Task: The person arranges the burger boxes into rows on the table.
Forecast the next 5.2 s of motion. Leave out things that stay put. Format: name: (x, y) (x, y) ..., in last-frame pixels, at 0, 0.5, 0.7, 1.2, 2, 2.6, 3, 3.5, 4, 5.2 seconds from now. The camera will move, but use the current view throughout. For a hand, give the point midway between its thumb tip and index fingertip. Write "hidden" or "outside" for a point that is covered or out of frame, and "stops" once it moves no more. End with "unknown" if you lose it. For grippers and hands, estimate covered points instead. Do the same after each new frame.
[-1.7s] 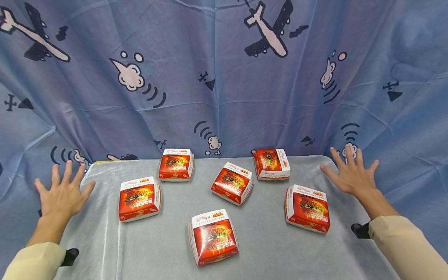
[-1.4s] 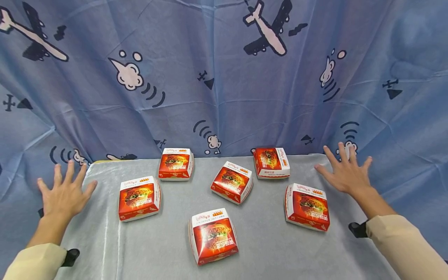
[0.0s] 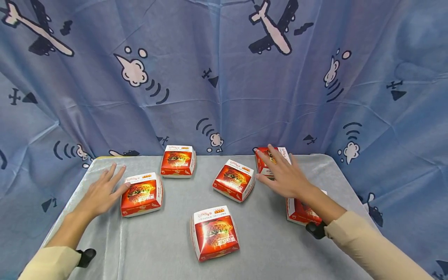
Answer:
red and white burger box: (141, 194) (141, 194) (141, 194) (145, 197) (151, 201) (159, 204) (161, 204) (164, 205) (164, 205) (161, 211)
left hand: (137, 174) (139, 178) (141, 180) (143, 184) (151, 189) (160, 192) (163, 192) (165, 193) (165, 193) (170, 197)
right hand: (264, 163) (245, 168) (239, 169) (226, 174) (212, 181) (202, 189) (196, 197) (191, 205) (191, 206) (181, 217)

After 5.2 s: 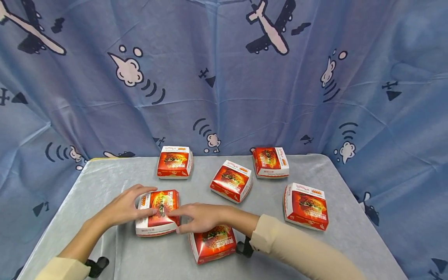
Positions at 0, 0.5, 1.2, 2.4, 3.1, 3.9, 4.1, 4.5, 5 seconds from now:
red and white burger box: (158, 213) (158, 215) (158, 217) (159, 223) (159, 226) stops
left hand: (166, 199) (165, 198) (166, 198) (161, 208) (160, 211) (164, 170) (167, 169) (170, 168) (171, 168)
right hand: (179, 219) (181, 217) (182, 216) (181, 215) (182, 218) (194, 179) (195, 175) (192, 169) (190, 169)

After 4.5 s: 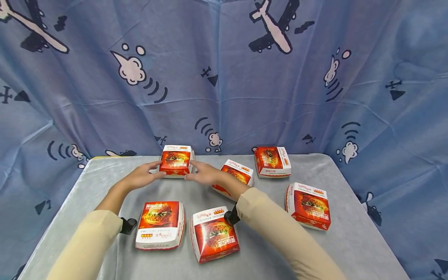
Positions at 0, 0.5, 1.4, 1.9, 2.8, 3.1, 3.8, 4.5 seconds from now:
red and white burger box: (176, 162) (176, 162) (174, 167) (173, 167) (174, 170) stops
left hand: (172, 167) (172, 167) (170, 165) (168, 170) (171, 175) (173, 176) (171, 170) (169, 173)
right hand: (194, 168) (192, 168) (189, 174) (185, 177) (189, 177) (189, 175) (190, 179) (186, 180)

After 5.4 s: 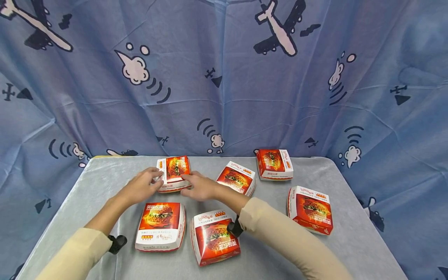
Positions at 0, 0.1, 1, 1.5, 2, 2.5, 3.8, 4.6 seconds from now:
left hand: (171, 176) (172, 176) (171, 179) (171, 181) (168, 177) (168, 177) (163, 175) (209, 201)
right hand: (189, 182) (189, 183) (193, 178) (188, 186) (188, 186) (188, 186) (187, 183) (222, 198)

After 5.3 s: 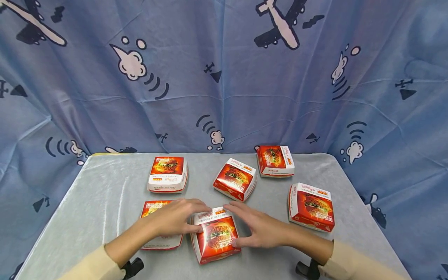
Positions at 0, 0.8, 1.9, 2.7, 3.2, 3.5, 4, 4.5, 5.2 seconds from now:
red and white burger box: (216, 234) (217, 232) (216, 230) (219, 228) (220, 227) (220, 225) (220, 225) (217, 226) (216, 226)

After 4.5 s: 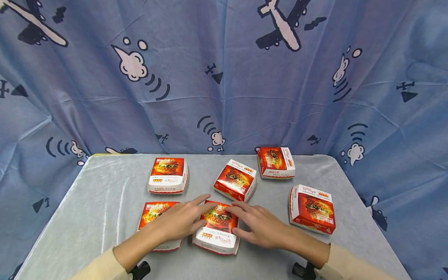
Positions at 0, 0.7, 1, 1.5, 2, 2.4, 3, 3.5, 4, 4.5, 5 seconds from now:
red and white burger box: (235, 180) (235, 180) (235, 180) (235, 180) (235, 180) (235, 180) (235, 181) (233, 181) (230, 182) (226, 180) (224, 179)
left hand: (221, 213) (217, 215) (215, 216) (214, 216) (217, 196) (223, 187) (227, 184) (229, 188) (228, 187) (229, 184) (228, 190)
right hand: (236, 219) (235, 218) (234, 218) (232, 218) (242, 196) (251, 182) (253, 177) (250, 179) (247, 178) (245, 180) (243, 174)

